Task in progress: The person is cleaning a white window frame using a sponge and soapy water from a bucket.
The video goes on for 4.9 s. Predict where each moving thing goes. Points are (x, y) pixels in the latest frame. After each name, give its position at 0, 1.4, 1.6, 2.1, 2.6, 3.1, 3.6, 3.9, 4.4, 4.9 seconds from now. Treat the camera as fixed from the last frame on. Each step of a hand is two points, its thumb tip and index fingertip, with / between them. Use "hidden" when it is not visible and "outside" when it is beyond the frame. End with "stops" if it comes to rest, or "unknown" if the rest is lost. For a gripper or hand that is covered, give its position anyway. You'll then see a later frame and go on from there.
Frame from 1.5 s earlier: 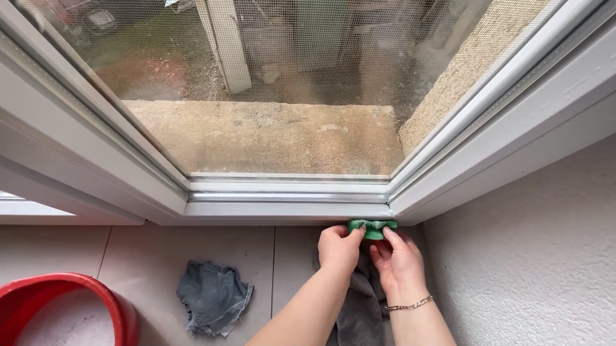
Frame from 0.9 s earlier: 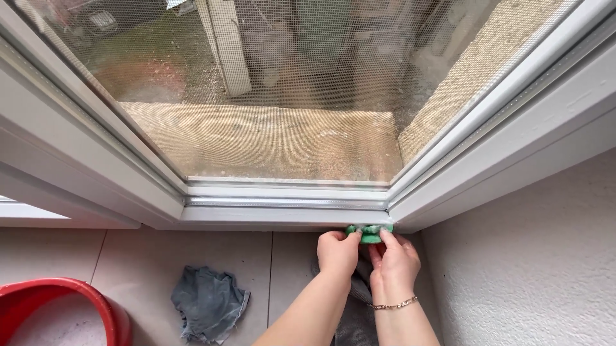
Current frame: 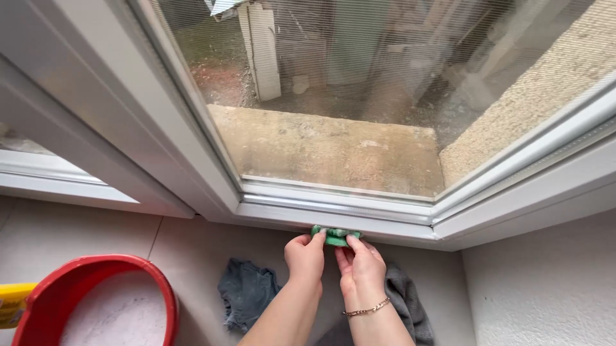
green sponge: (336, 236) (270, 225) (299, 229) (346, 236) (298, 232) (235, 227) (192, 220) (182, 212) (161, 197) (117, 187)
left hand: (323, 232)/(318, 246) (255, 223)/(255, 226) (283, 226)/(284, 228) (329, 234)/(331, 239) (281, 229)/(280, 233) (218, 228)/(209, 240) (171, 214)/(172, 220) (166, 208)/(168, 216) (141, 194)/(144, 204) (94, 189)/(105, 186)
right hand: (349, 237)/(357, 239) (283, 224)/(291, 225) (311, 229)/(319, 230) (361, 235)/(367, 238) (313, 232)/(319, 235) (252, 227)/(260, 227) (209, 217)/(220, 220) (200, 211)/(209, 214) (179, 196)/(190, 200) (135, 189)/(154, 190)

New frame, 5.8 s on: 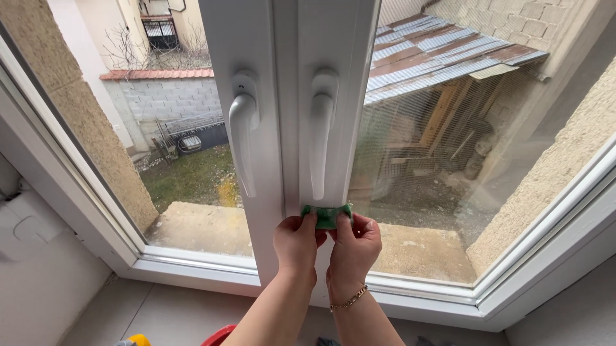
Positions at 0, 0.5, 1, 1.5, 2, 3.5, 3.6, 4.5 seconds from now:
green sponge: (326, 215) (339, 157) (342, 154) (323, 234) (333, 88) outside outside outside
left hand: (311, 215)/(315, 226) (319, 169)/(327, 173) (320, 167)/(332, 170) (301, 231)/(308, 240) (329, 84)/(307, 100) unknown
right hand: (343, 215)/(346, 216) (348, 157)/(355, 150) (337, 153)/(336, 142) (344, 220)/(346, 219) (351, 86)/(351, 92) outside outside outside

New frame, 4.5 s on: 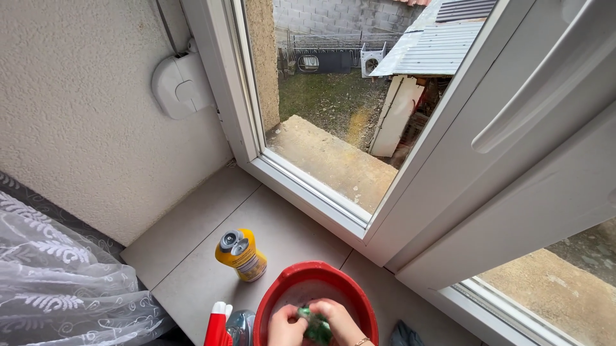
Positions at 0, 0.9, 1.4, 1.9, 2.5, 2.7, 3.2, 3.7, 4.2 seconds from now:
green sponge: (316, 326) hidden hidden (312, 318) (321, 325) (324, 327) (334, 334) (327, 345) (299, 299)
left hand: (305, 319)/(309, 312) (292, 324)/(296, 319) (303, 326)/(298, 321) (304, 313)/(309, 327) (308, 312)/(316, 317) (316, 320)/(317, 324) (326, 318)/(328, 306) (320, 337)/(309, 333) (301, 313)/(295, 286)
right hand: (311, 320)/(306, 305) (295, 330)/(295, 320) (306, 319)/(308, 313) (310, 323)/(315, 327) (313, 304)/(317, 332) (322, 304)/(319, 331) (353, 293)/(322, 312) (356, 300)/(338, 308) (331, 332)/(329, 327)

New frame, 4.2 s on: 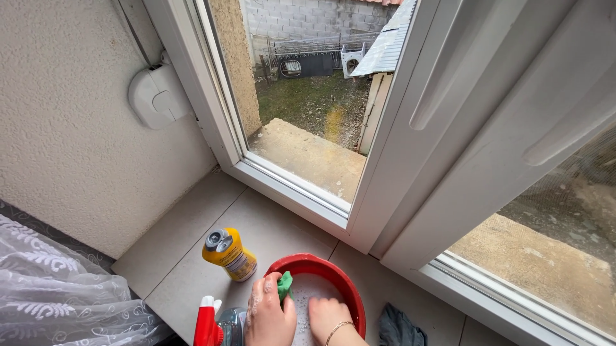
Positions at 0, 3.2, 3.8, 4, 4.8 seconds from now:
green sponge: (284, 285) outside hidden hidden hidden
left hand: (287, 298)/(280, 274) outside unknown

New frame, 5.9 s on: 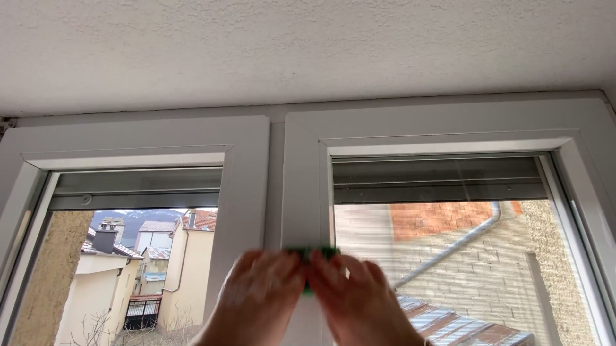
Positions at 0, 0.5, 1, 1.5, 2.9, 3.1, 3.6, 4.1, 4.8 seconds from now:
green sponge: (310, 264) (307, 206) (333, 126) (383, 122) (594, 118) outside outside outside outside
left hand: (294, 276)/(295, 281) (294, 228)/(298, 216) (326, 150)/(327, 148) (371, 140)/(371, 135) (563, 138)/(574, 132) (584, 147)/(595, 142) (614, 195)/outside outside outside
right hand: (325, 294)/(308, 265) (322, 219)/(304, 210) (350, 138)/(337, 139) (401, 129)/(384, 131) outside/(586, 121) outside/(606, 132) outside outside outside

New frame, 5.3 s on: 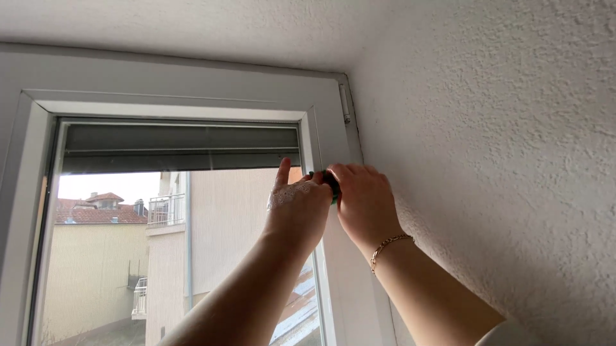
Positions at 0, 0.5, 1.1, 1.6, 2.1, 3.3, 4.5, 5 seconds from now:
green sponge: (329, 184) (335, 245) (342, 230) (343, 264) (352, 311) outside outside outside
left hand: (312, 206)/(333, 197) (321, 268)/(333, 249) (325, 253)/(333, 232) (340, 296)/(343, 269) outside/(347, 318) outside outside outside
right hand: (344, 188)/(332, 182) (351, 260)/(336, 240) (338, 236)/(334, 234) (352, 285)/(343, 266) (361, 336)/(350, 313) outside outside outside

